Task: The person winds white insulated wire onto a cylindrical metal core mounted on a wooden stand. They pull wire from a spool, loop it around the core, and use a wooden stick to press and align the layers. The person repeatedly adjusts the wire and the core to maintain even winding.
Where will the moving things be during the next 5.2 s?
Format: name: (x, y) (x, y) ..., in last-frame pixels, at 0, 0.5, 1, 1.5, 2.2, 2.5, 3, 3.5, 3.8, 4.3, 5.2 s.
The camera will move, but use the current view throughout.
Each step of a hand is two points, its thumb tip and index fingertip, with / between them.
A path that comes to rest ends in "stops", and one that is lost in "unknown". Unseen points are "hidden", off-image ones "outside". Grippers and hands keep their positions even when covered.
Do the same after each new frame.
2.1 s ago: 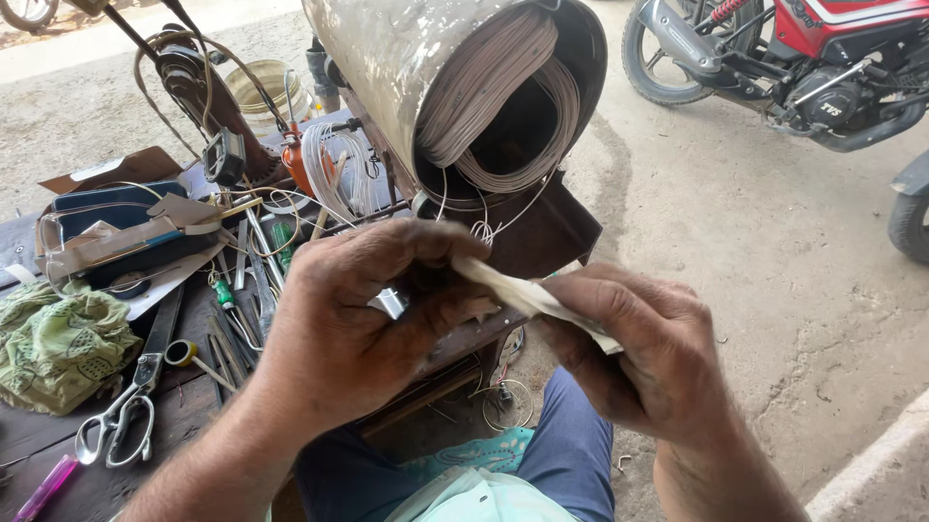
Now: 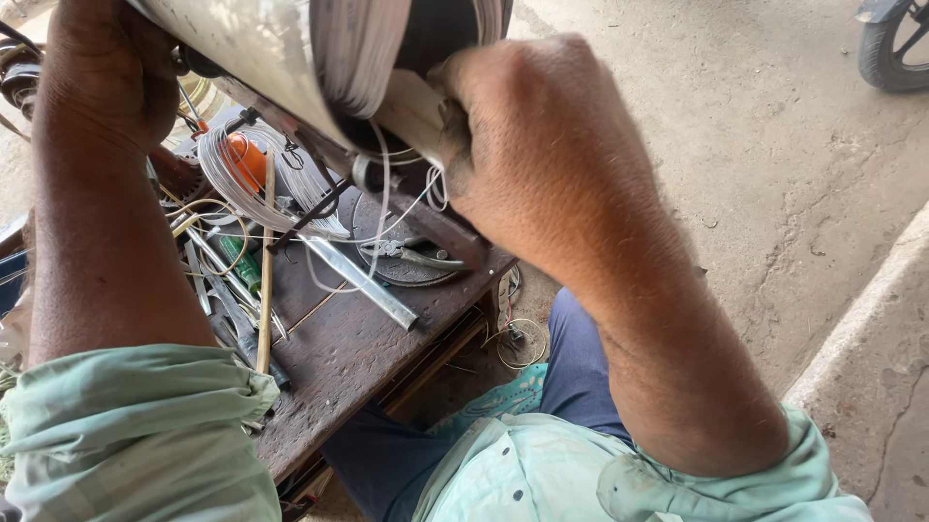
cylindrical metal motor core with windings: (312, 43) outside hidden hidden (301, 33) (297, 31) (311, 20) (317, 19) (325, 18) (331, 5) outside
folded cream insulation strip: (414, 116) (433, 94) (479, 79) (461, 93) (458, 114) (444, 101) hidden hidden hidden hidden hidden
right hand: (437, 116)/(443, 101) (453, 79)/(436, 65) (524, 74)/(511, 49) (491, 99)/(476, 68) (480, 112)/(465, 83) (470, 110)/(458, 77) (396, 89)/(387, 62) (421, 80)/(418, 94) (431, 98)/(428, 101) outside (378, 56)/(385, 50)

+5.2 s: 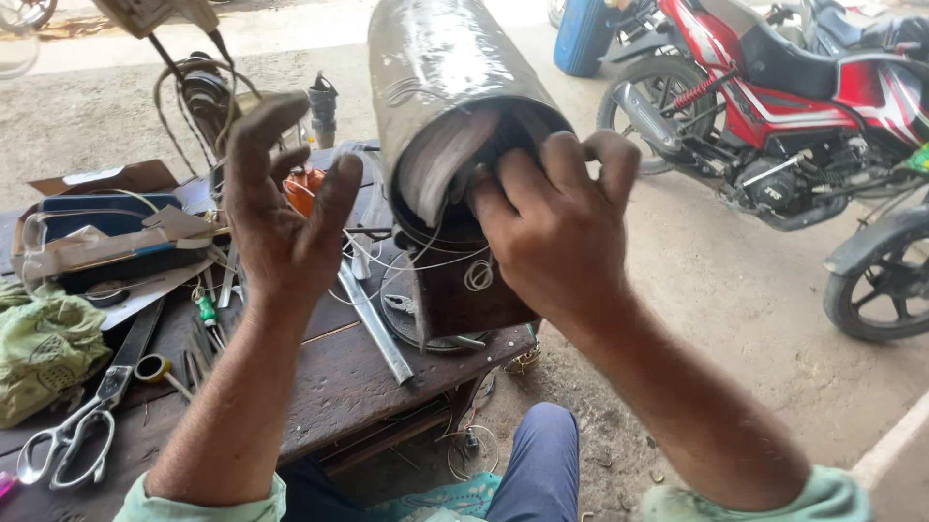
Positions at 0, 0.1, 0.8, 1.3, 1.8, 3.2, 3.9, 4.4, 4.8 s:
cylindrical metal motor core with windings: (462, 116) (466, 109) (480, 97) (480, 97) (480, 97) (429, 167) (452, 130) (436, 215) (436, 215)
coil of white insulated wire: (348, 215) (348, 215) (348, 215) (325, 223) (185, 281) (369, 521) outside (410, 519) (431, 475)
dark brown swivel stand: (467, 290) (467, 290) (467, 290) (494, 272) (488, 276) (463, 304) stops
left hand: (349, 161)/(300, 117) (333, 177)/(291, 139) (298, 197)/(278, 153) (345, 159)/(361, 124) (200, 170)/(210, 159) outside/(339, 497) outside (376, 514)/(368, 461) (375, 457)/(333, 402)
right hand: (490, 184)/(495, 181) (480, 187)/(484, 182) (511, 241)/(553, 203) (545, 254)/(554, 221) (539, 265)/(546, 225) (347, 113)/(274, 74) (466, 148)/outside (579, 236)/(657, 174) (529, 473)/(542, 381)

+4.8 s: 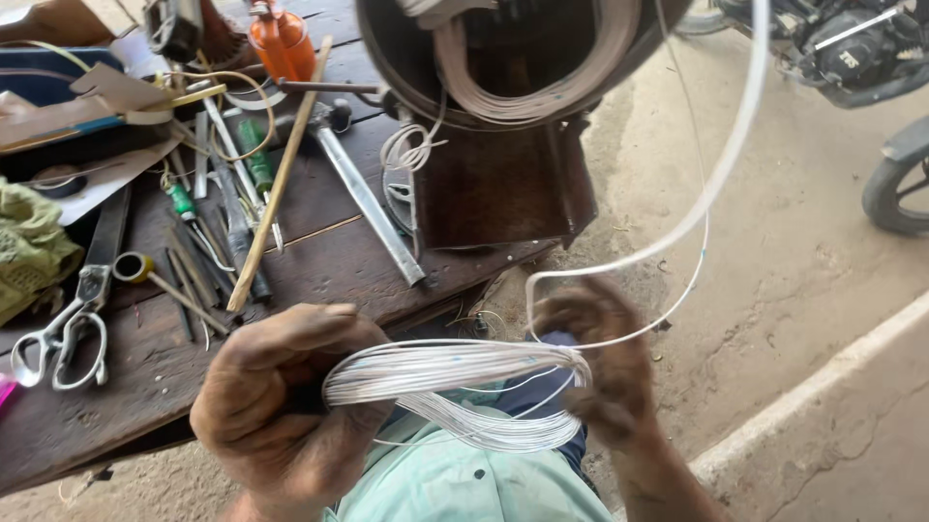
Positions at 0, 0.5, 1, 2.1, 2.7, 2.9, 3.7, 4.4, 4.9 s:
coil of white insulated wire: (457, 391) (471, 379) (494, 363) (499, 368) (494, 377) (497, 369) (489, 386) (567, 356) (634, 338)
left hand: (391, 384)/(332, 321) (439, 439)/(398, 274) (434, 450)/(481, 291) (363, 374)/(389, 308) (402, 445)/(417, 408) (405, 436)/(412, 416) (374, 414)/(397, 451) outside/(528, 518) outside/(584, 493)
right hand: (571, 389)/(587, 284) (556, 369)/(546, 314) (586, 358)/(594, 298) (666, 371)/(613, 322) (603, 358)/(618, 351) (599, 324)/(611, 345) (649, 288)/(626, 297) (660, 166)/(671, 190) (705, 112)/(693, 127)

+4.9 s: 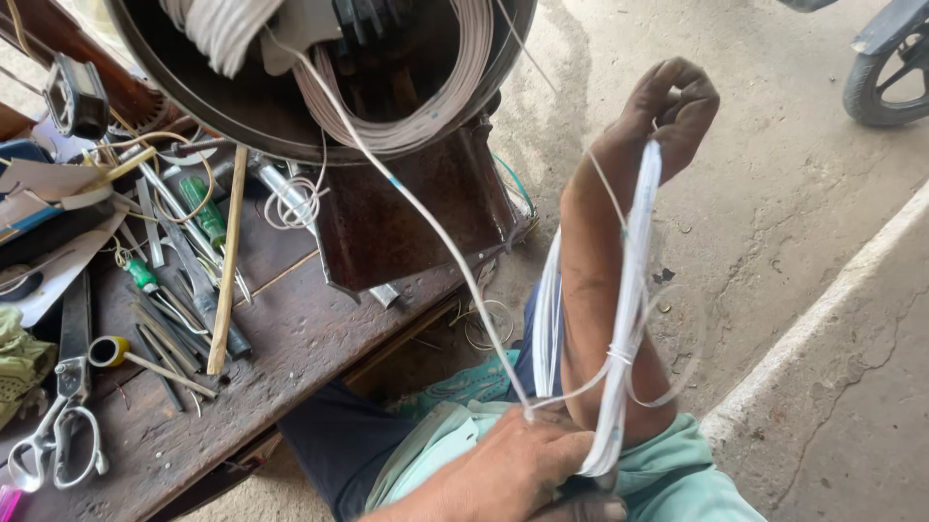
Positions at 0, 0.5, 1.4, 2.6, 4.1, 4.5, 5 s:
coil of white insulated wire: (610, 312) (559, 296) (499, 340) (616, 393) (374, 287) (374, 293) (411, 321)
left hand: (618, 512)/(583, 482) (557, 460)/(548, 459) (438, 456)/(479, 420) (366, 349)/(421, 348) (7, 181)/outside (70, 162)/(147, 84) (251, 201)/(292, 147)
right hand: (630, 67)/(623, 83) (608, 98)/(594, 119) (559, 326)/(600, 213) (800, 326)/(804, 279) unknown

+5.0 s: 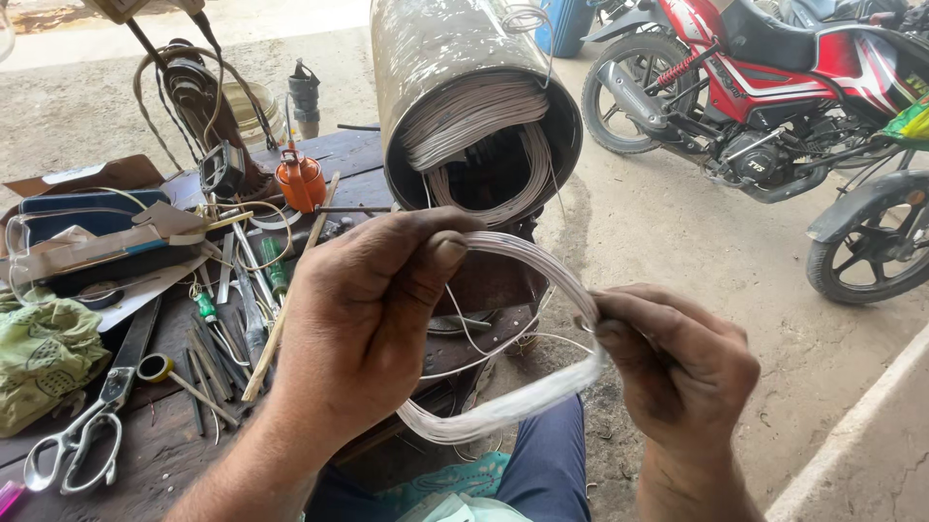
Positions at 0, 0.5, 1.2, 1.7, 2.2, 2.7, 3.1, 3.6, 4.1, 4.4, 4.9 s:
coil of white insulated wire: (486, 334) (507, 371) (504, 353) (545, 383) (466, 367) (496, 412) (505, 406) (492, 381) (486, 317) (478, 310) (481, 319)
left hand: (438, 236)/(460, 215) (489, 282)/(490, 231) (518, 322)/(531, 265) (533, 497)/(601, 331) (453, 376)/(452, 193) (444, 442)/(505, 292) (524, 479)/(546, 301) outside/(547, 307) (519, 395)/(458, 143) (539, 335)/(503, 138) (358, 275)/(512, 274)
right hand: (609, 323)/(616, 298) (551, 293)/(550, 247) (547, 315)/(552, 286) (608, 287)/(637, 271) (593, 381)/(594, 321) (621, 356)/(581, 361) (585, 386)/(622, 324) (598, 323)/(607, 264) (506, 474)/(625, 294) (505, 421)/(603, 312) (524, 423)/(595, 333)

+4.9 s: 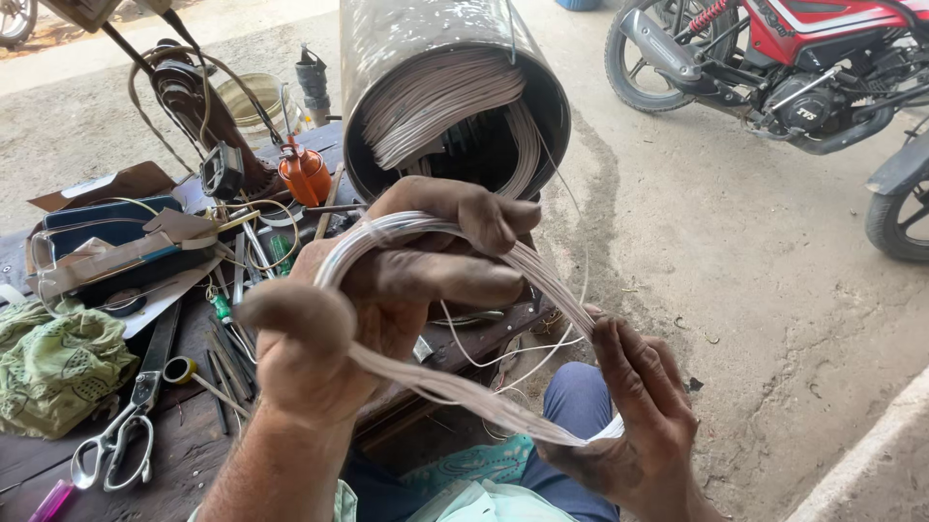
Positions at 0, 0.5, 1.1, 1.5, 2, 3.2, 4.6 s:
coil of white insulated wire: (467, 326) (487, 336) (499, 376) (532, 339) (530, 329) (548, 321) (598, 315)
left hand: (264, 320)/(485, 285) (265, 239)/(504, 274) (273, 150)/(459, 288) (358, 249)/(480, 247) (473, 358)/(444, 234) (419, 255)/(406, 239) (500, 314)/(492, 298)
right hand: (532, 424)/(605, 329) (542, 421)/(610, 349) (574, 317)/(637, 281) (547, 316)/(564, 280) (559, 285)/(578, 251) (554, 191)/(566, 180) (614, 221)/(631, 204)

